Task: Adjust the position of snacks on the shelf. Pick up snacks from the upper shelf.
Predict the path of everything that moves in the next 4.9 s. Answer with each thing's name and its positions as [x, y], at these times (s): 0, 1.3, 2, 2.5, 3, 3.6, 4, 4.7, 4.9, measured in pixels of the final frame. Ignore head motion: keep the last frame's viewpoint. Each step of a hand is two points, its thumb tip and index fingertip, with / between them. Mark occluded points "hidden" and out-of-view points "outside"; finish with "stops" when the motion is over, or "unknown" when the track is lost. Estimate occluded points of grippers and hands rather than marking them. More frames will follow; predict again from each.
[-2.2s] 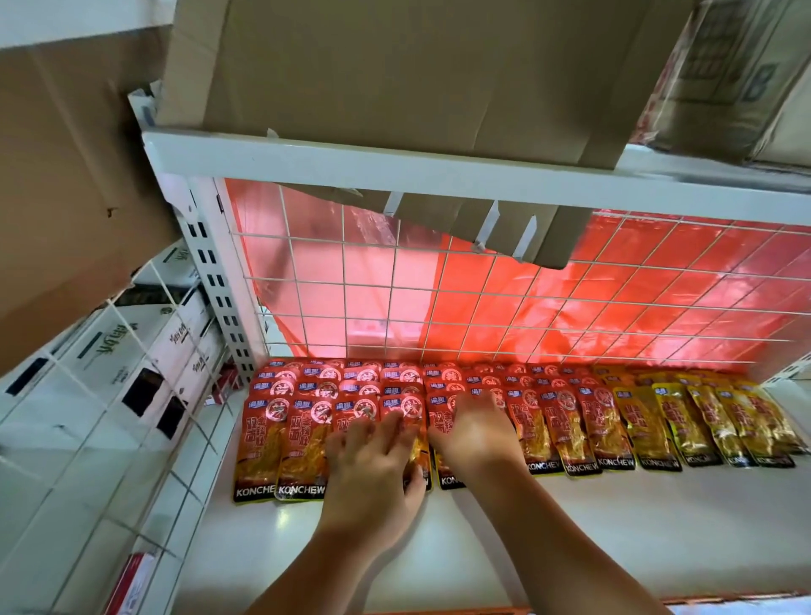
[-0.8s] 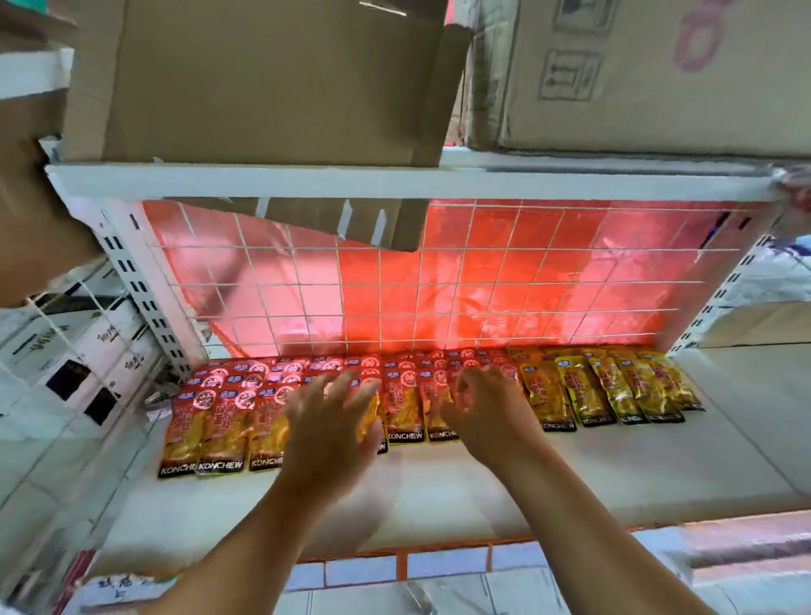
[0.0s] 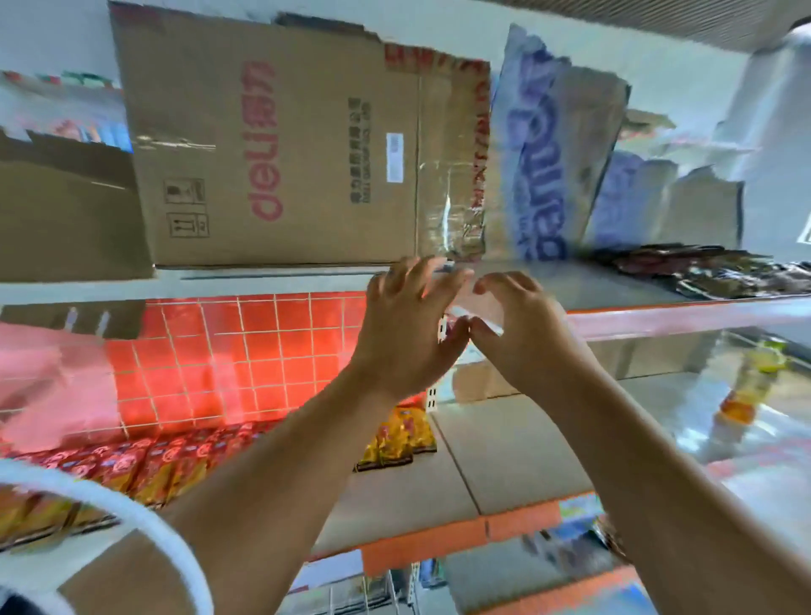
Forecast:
red Konchew snack packet: hidden [695, 288] [581, 285] [562, 279] [557, 280] [568, 259] [589, 235] [518, 250] [439, 275]
red Konchew snack packet: hidden [654, 255] [655, 264] [653, 256] [639, 273] [645, 257] [645, 241] [583, 254] [507, 275]
left hand: [463, 321]/[460, 274] [609, 288]/[611, 284] [618, 282]/[594, 263] [587, 281]/[567, 263] [584, 282]/[561, 266] [582, 262]/[572, 250] [592, 242]/[584, 234] [524, 271]/[517, 255] [451, 299]/[438, 278]
right hand: [470, 324]/[474, 287] [715, 295]/[680, 279] [636, 271]/[625, 261] [621, 246]/[608, 245] [616, 247]/[620, 247] [621, 257]/[623, 250] [621, 240]/[629, 233] [562, 253]/[570, 244] [488, 274]/[497, 262]

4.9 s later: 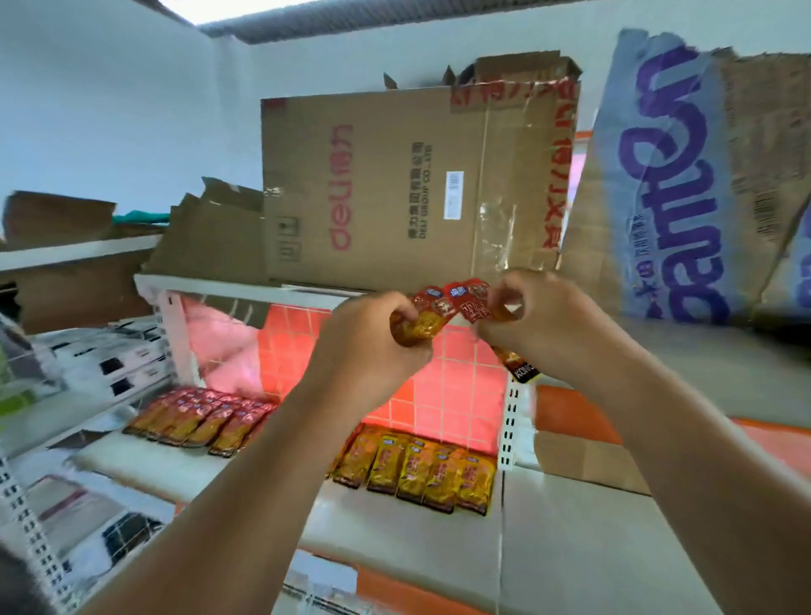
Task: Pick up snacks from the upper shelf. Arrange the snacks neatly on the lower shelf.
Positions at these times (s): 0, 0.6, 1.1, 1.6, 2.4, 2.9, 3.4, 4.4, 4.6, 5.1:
red Konchew snack packet: [418, 320] [189, 382] [216, 380] [249, 420] [256, 432] [253, 432] [251, 431] [241, 434] [242, 432] hidden
red Konchew snack packet: [494, 332] [247, 387] [260, 385] [280, 418] [268, 443] [266, 441] [269, 447] [264, 441] [265, 441] hidden
left hand: [426, 347]/[418, 323] [205, 402]/[194, 381] [229, 396]/[217, 386] [249, 438]/[245, 424] [260, 446]/[258, 435] [249, 454]/[259, 436] [250, 454]/[258, 438] [245, 443]/[258, 427] [249, 429]/[260, 413] [289, 379]/[301, 354]
right hand: [471, 328]/[491, 316] [243, 392]/[260, 381] [251, 391]/[268, 384] [272, 420]/[288, 414] [265, 445]/[275, 440] [261, 436]/[281, 434] [264, 441]/[291, 432] [265, 435]/[286, 428] [270, 432]/[287, 426] [303, 389]/[315, 376]

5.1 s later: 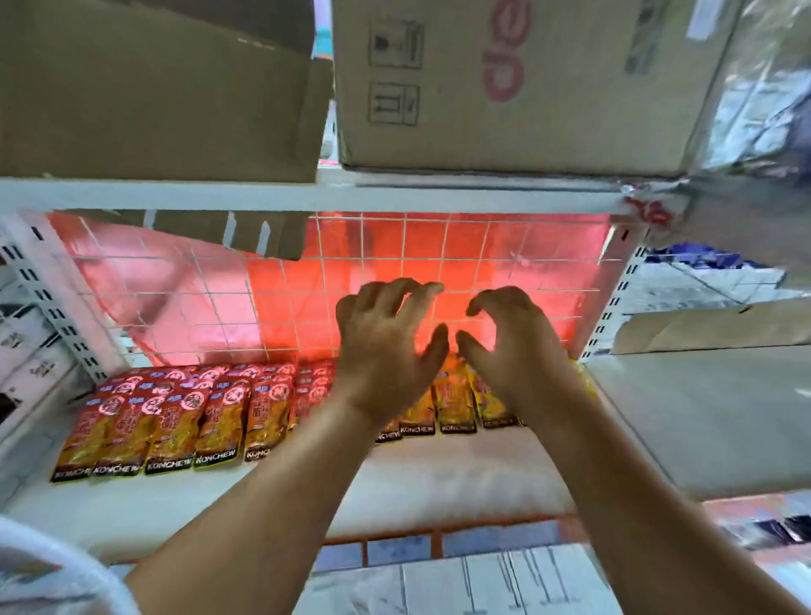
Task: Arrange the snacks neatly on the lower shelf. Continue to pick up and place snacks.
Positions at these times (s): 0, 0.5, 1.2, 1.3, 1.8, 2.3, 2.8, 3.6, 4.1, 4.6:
left hand: [441, 329]/[436, 287] outside outside outside outside outside outside outside outside outside
right hand: [459, 339]/[466, 315] outside outside outside outside outside outside outside outside outside

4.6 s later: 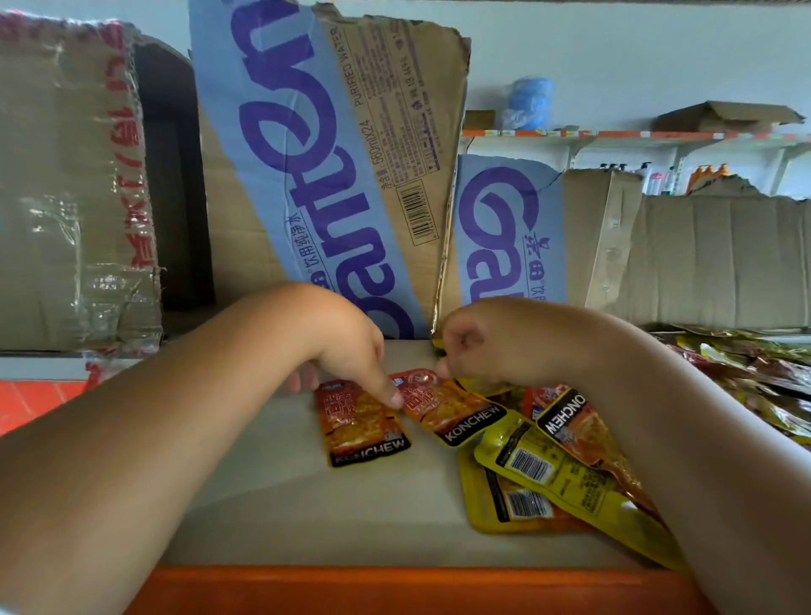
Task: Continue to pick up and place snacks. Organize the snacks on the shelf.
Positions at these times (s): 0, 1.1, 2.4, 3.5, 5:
red Konchew snack packet: [359, 422] [337, 389] outside outside outside
red Konchew snack packet: [446, 406] [435, 335] outside outside outside
left hand: [401, 405]/[377, 377] [347, 405]/[372, 364] outside outside outside
right hand: [432, 368]/[458, 367] [443, 353]/[436, 327] outside outside outside

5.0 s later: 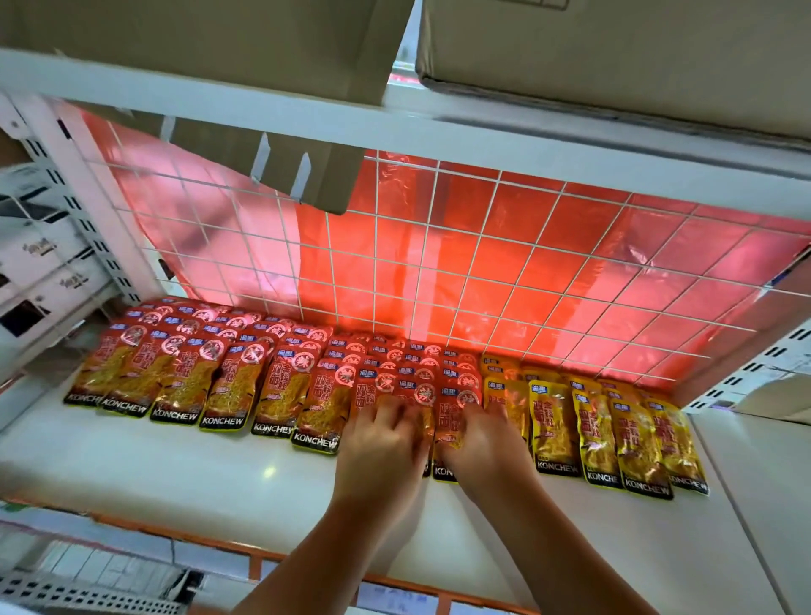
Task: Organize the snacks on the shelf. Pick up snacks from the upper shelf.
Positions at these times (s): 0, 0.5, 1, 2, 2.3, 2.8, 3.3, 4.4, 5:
red Konchew snack packet: [414, 412] [416, 418] [409, 432] stops
left hand: [420, 434]/[413, 416] [429, 434]/[422, 408] [564, 312]/[569, 273] unknown
right hand: [439, 442]/[453, 415] [452, 426]/[465, 415] [584, 305]/[580, 277] unknown

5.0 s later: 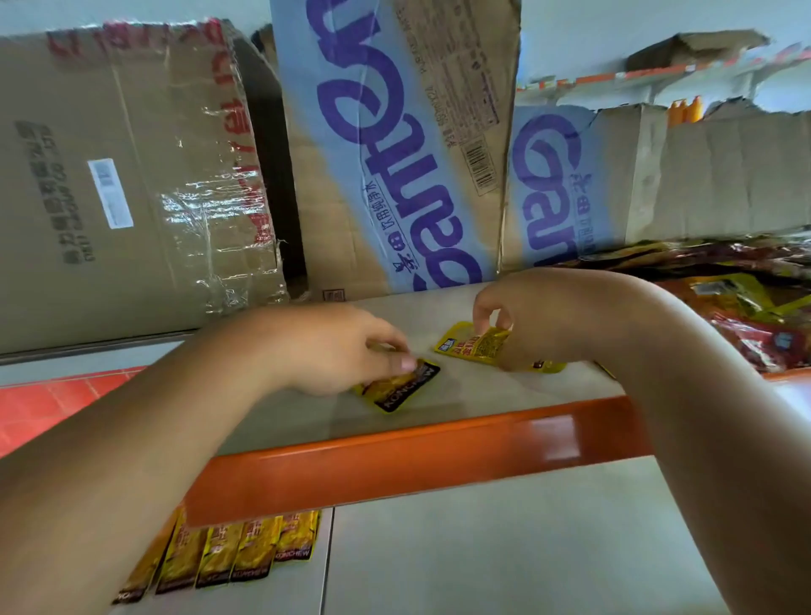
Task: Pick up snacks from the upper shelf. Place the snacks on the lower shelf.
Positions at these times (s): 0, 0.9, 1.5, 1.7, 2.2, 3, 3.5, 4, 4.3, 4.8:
yellow Konchew snack packet: [398, 382] [327, 364] [147, 404] [95, 431] [54, 518] [158, 579] [151, 574] [136, 561] [128, 568] [135, 568]
yellow Konchew snack packet: [488, 347] [385, 354] [154, 402] [90, 423] [73, 502] [276, 520] stops
left hand: [418, 356]/[414, 359] [330, 387]/[333, 355] [162, 435]/[180, 400] [118, 457]/[126, 424] [75, 543]/[75, 503] [158, 605]/[161, 567] [155, 596]/[152, 555] [157, 557]/[138, 539] [141, 593]/[150, 550] [135, 614]/[144, 568]
right hand: [490, 360]/[471, 330] [388, 374]/[408, 343] [189, 420]/[207, 388] [138, 436]/[153, 412] [94, 521]/[118, 494] [270, 528]/[298, 524] [273, 530]/[301, 521] [274, 532]/[301, 526] stops

